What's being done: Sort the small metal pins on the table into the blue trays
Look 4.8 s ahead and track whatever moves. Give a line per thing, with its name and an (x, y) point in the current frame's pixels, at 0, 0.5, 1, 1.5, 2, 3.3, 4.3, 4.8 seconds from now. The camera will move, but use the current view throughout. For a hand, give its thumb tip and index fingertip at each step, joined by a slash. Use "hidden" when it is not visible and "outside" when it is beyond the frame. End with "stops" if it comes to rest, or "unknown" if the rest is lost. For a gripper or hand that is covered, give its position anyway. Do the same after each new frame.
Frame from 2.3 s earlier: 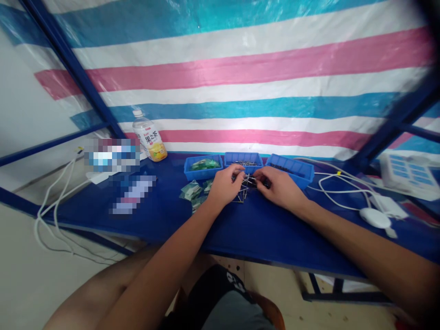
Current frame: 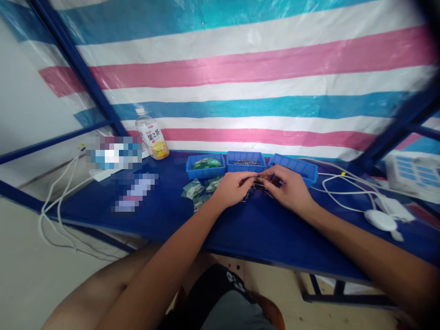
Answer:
left hand: (253, 181)/(260, 176) (248, 173)/(248, 171) (252, 181)/(252, 169) (255, 180)/(254, 170) (249, 170)/(246, 163) (247, 169)/(246, 163) (252, 180)/(257, 178) (254, 182)/(258, 180)
right hand: (263, 180)/(260, 179) (259, 185)/(254, 180) (263, 181)/(256, 172) (259, 185)/(255, 186) (259, 168)/(259, 175) (259, 185)/(253, 189) (262, 183)/(261, 182) (261, 184)/(260, 185)

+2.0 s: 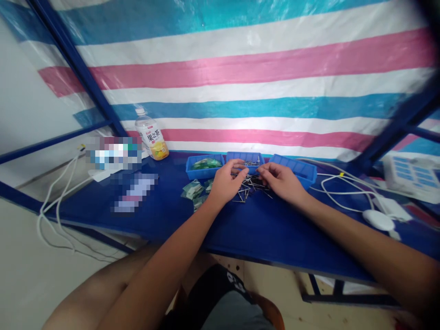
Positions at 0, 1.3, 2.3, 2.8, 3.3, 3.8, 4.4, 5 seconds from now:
left hand: (249, 171)/(245, 164) (247, 170)/(246, 164) (252, 180)/(256, 178) (254, 182)/(258, 181) (256, 181)/(257, 173) (254, 180)/(258, 174) (249, 177)/(251, 163) (250, 186)/(255, 178)
right hand: (259, 169)/(259, 175) (259, 185)/(253, 189) (261, 183)/(260, 183) (261, 185)/(259, 185) (264, 184)/(258, 176) (258, 184)/(257, 181) stops

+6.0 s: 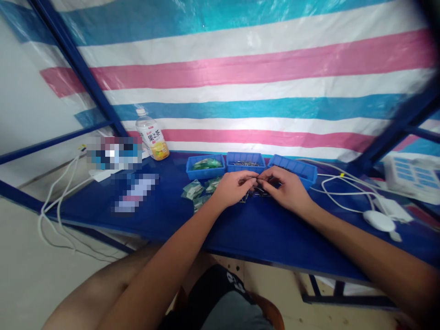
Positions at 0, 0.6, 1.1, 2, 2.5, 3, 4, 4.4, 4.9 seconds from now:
left hand: (254, 181)/(259, 178) (249, 182)/(252, 180) (248, 183)/(253, 182) (252, 174)/(250, 163) (251, 173)/(248, 162) (251, 173)/(249, 164) (251, 174)/(250, 166) (252, 180)/(257, 174) (253, 181)/(256, 178)
right hand: (261, 182)/(260, 182) (260, 183)/(256, 182) (260, 184)/(258, 184) (272, 166)/(271, 178) (257, 193)/(248, 190) (259, 191)/(254, 192) (262, 185)/(256, 184) stops

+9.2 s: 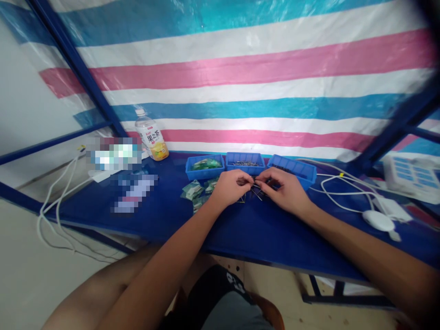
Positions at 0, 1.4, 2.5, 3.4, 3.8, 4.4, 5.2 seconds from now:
left hand: (249, 185)/(254, 184) (256, 184)/(259, 177) (249, 187)/(254, 184) (257, 183)/(255, 175) (257, 183)/(260, 176) (253, 184)/(255, 180) (253, 174)/(253, 172)
right hand: (260, 184)/(258, 183) (260, 182)/(258, 183) (259, 184)/(257, 184) (261, 187)/(258, 178) (260, 182)/(258, 182) (259, 181)/(257, 174) (264, 172)/(263, 176)

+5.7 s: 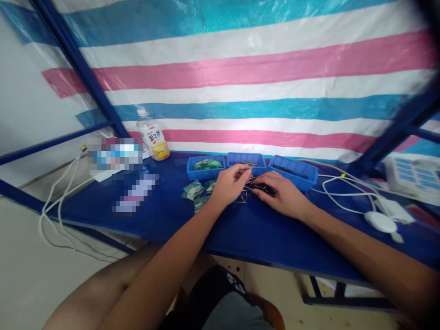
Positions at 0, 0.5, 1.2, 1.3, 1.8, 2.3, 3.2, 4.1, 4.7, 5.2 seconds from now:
left hand: (250, 173)/(252, 170) (250, 171)/(251, 170) (250, 172)/(252, 172) (251, 172)/(252, 172) (254, 180)/(259, 176) (253, 181)/(259, 176) (259, 184)/(258, 173) (253, 180)/(255, 168) (253, 183)/(255, 172) (254, 178)/(252, 168)
right hand: (255, 192)/(251, 186) (255, 197)/(245, 193) (256, 193)/(252, 194) (257, 193)/(253, 194) (263, 184)/(263, 181) (259, 185)/(259, 179) (262, 189)/(258, 182) (258, 184)/(257, 180) (263, 182)/(259, 181) (259, 180)/(258, 184)

